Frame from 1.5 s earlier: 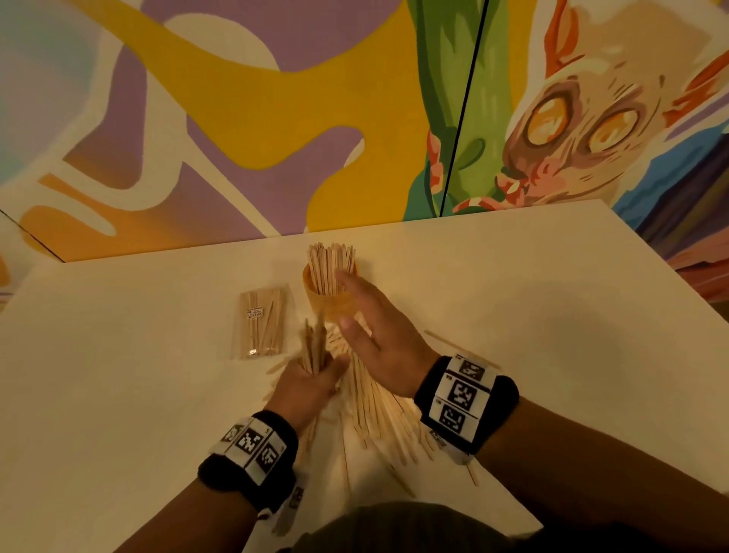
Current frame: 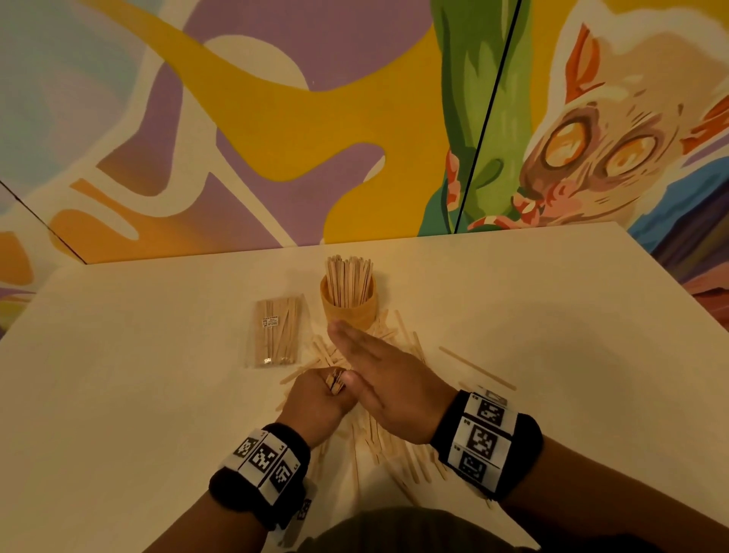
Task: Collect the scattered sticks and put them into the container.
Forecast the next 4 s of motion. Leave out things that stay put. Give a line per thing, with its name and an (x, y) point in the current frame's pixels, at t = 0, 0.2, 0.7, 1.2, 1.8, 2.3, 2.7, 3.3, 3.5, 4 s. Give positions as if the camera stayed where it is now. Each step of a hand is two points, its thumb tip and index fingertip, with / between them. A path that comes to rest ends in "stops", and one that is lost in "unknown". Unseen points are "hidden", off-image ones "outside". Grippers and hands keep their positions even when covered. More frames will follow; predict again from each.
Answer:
bundle of wooden sticks: (335, 381) (337, 374) (349, 364) (351, 332) (349, 288) hidden hidden hidden hidden hidden
left hand: (355, 387)/(349, 402) (353, 383)/(357, 399) (368, 390)/(344, 335) (375, 363)/(320, 295) (323, 368)/(285, 333) (320, 375)/(284, 342) (317, 375)/(281, 345) (317, 377)/(288, 348) (316, 384)/(307, 368) (363, 463)/(391, 438)
right hand: (342, 375)/(326, 330) (335, 386)/(325, 329) (333, 376)/(329, 367) (344, 311)/(346, 310) (341, 263)/(342, 265) (330, 273)/(333, 244) (320, 277)/(325, 258) (323, 269)/(325, 250) (352, 257)/(359, 248) (482, 395)/(480, 394)

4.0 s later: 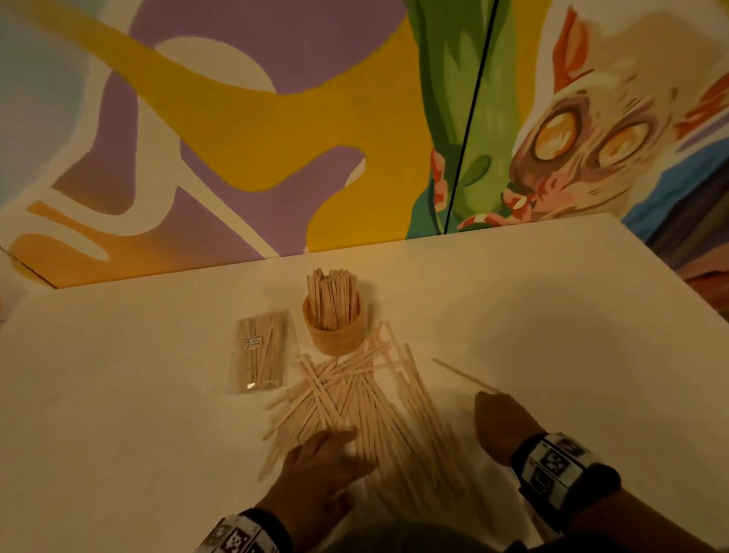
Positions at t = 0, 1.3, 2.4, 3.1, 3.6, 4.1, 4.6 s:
bundle of wooden sticks: hidden hidden hidden (351, 434) (311, 400) (327, 381) (329, 376)
left hand: (356, 497)/(384, 471) (373, 537)/(380, 497) (358, 469)/(363, 458) (338, 403)/(357, 408) (306, 383)/(315, 384) (323, 362)/(326, 365) (345, 367)/(357, 369)
right hand: (480, 412)/(478, 409) (431, 424)/(442, 418) (438, 391)/(444, 385) (373, 433)/(386, 411) (470, 485)/(480, 460) (385, 377)/(380, 410) (363, 376)/(347, 389)

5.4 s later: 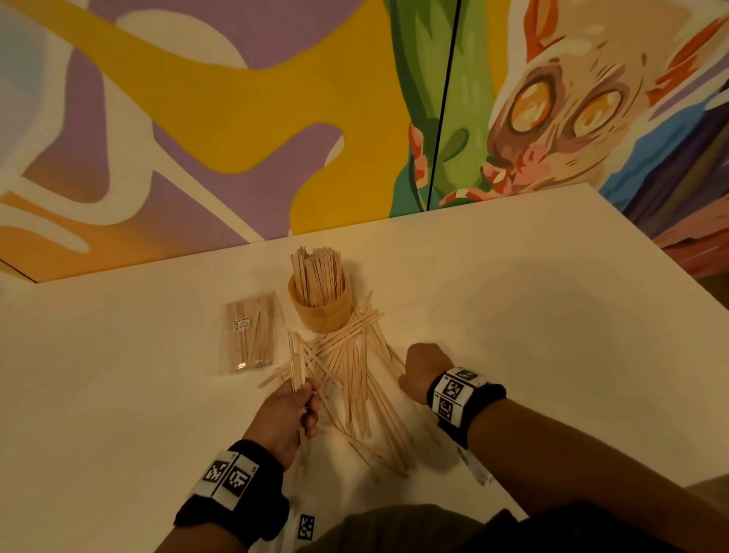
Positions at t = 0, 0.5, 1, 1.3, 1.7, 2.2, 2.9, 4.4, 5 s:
bundle of wooden sticks: (301, 388) (305, 387) (320, 374) (345, 358) (311, 381) (298, 357) (236, 310) (298, 340) (312, 253)
left hand: (309, 386)/(320, 388) (316, 389)/(327, 393) (332, 369)/(339, 374) (355, 341)/(371, 346) (316, 344)/(331, 362) (325, 357)/(310, 373) (214, 259)/(233, 289) (318, 375)/(287, 307) (292, 357)/(244, 321)
right hand: (407, 376)/(413, 371) (403, 382)/(413, 381) (405, 360)/(422, 361) (341, 369)/(347, 367) (322, 358)/(319, 345) (297, 282)/(283, 267) (291, 309)/(284, 349) (281, 362)/(276, 355) (314, 219)/(312, 218)

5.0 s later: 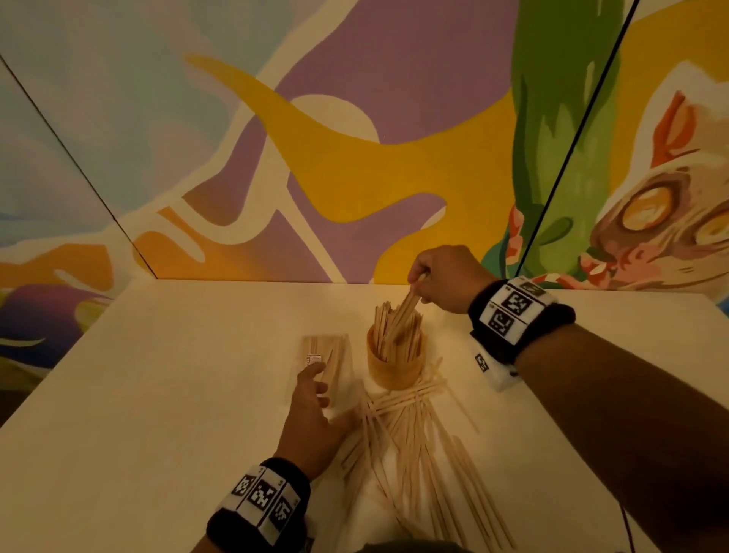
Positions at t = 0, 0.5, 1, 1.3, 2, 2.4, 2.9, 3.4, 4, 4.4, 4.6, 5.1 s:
bundle of wooden sticks: (403, 314) (391, 346) hidden hidden hidden hidden hidden hidden hidden hidden hidden hidden
bundle of wooden sticks: hidden hidden hidden hidden hidden hidden hidden (380, 432) (394, 427) (379, 412) (398, 400) (395, 400)
left hand: (363, 410)/(326, 362) (354, 426)/(332, 394) (359, 425)/(348, 401) (377, 414)/(378, 394) (386, 359)/(379, 339) (391, 450)/(380, 449) (389, 457)/(389, 434) (385, 450)/(387, 429) (394, 403)/(413, 417) (382, 391)/(399, 396) (412, 368)/(429, 383) (390, 366)/(416, 378)
right hand: (413, 283)/(411, 281) (381, 321)/(381, 322) (427, 325)/(432, 328) (437, 397)/(439, 377) (433, 421)/(421, 400) (435, 447)/(449, 423) (419, 436)/(432, 424) (445, 398)/(439, 405) (415, 442)/(410, 425) (429, 391)/(418, 395) (405, 386)/(400, 389) (396, 372)/(381, 362)

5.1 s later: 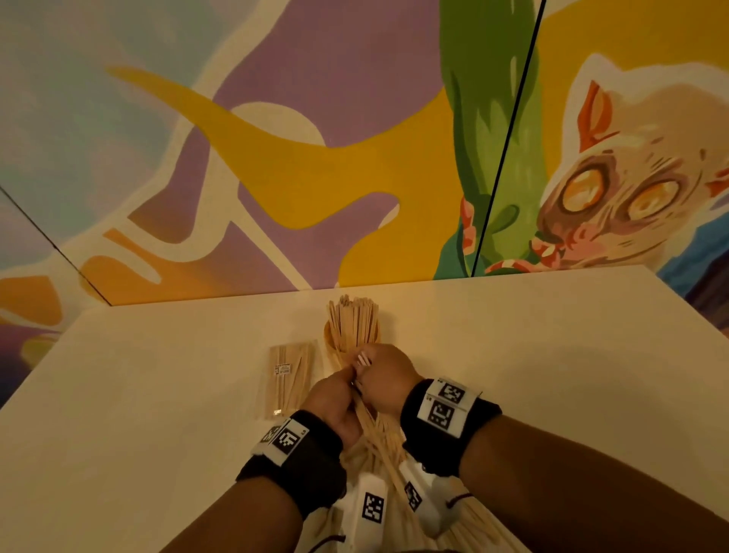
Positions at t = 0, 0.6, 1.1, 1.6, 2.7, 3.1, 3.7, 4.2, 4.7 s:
bundle of wooden sticks: (362, 399) (362, 386) (339, 340) (331, 387) (336, 466) (371, 413) (308, 344) (314, 323) (334, 340)
left hand: (355, 366)/(381, 374) (357, 355)/(382, 371) (352, 339)/(357, 327) (343, 383)/(349, 387) (360, 453)/(357, 461) (384, 414)/(396, 398) (313, 313)/(329, 339) (338, 302)/(337, 332) (361, 332)/(346, 358)
right hand: (362, 371)/(347, 363) (354, 346)/(345, 329) (356, 338)/(327, 352) (395, 442)/(429, 446) (381, 418)/(392, 419) (358, 387)/(367, 381) (368, 353)/(359, 396) (351, 337)/(326, 348) (364, 287)/(356, 255)

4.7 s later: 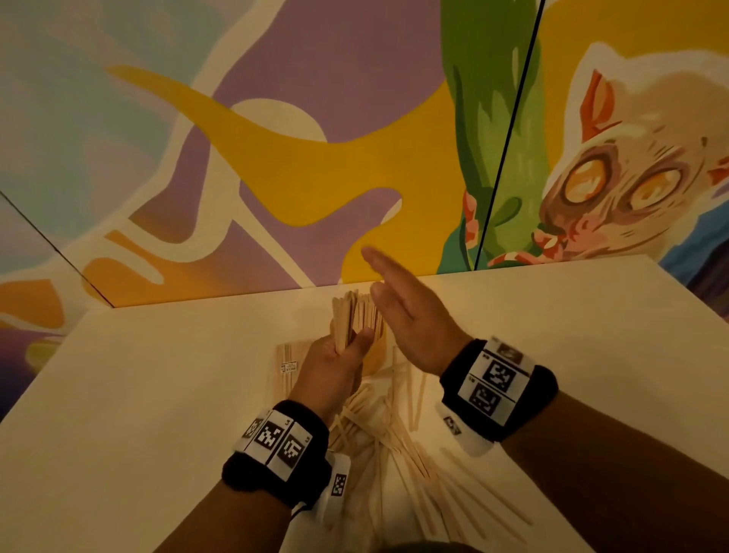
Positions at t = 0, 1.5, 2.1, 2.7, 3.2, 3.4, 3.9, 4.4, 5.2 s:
bundle of wooden sticks: hidden hidden (342, 413) (355, 407) (358, 413) (356, 413) (354, 401) (341, 331) (345, 344)
left hand: (369, 328)/(355, 355) (338, 405)/(327, 385) (334, 422)/(324, 414) (370, 421)/(333, 407) (365, 419)/(347, 415) (356, 425)/(344, 413) (358, 419)/(349, 404) (350, 318)/(357, 322) (370, 324)/(371, 348)
right hand: (372, 283)/(363, 251) (341, 319)/(344, 323) (383, 311)/(390, 316) (414, 411)/(395, 381) (400, 454)/(376, 426) (414, 478)/(383, 450) (428, 462)/(400, 432) (387, 359)/(376, 381) (370, 318)/(352, 329)

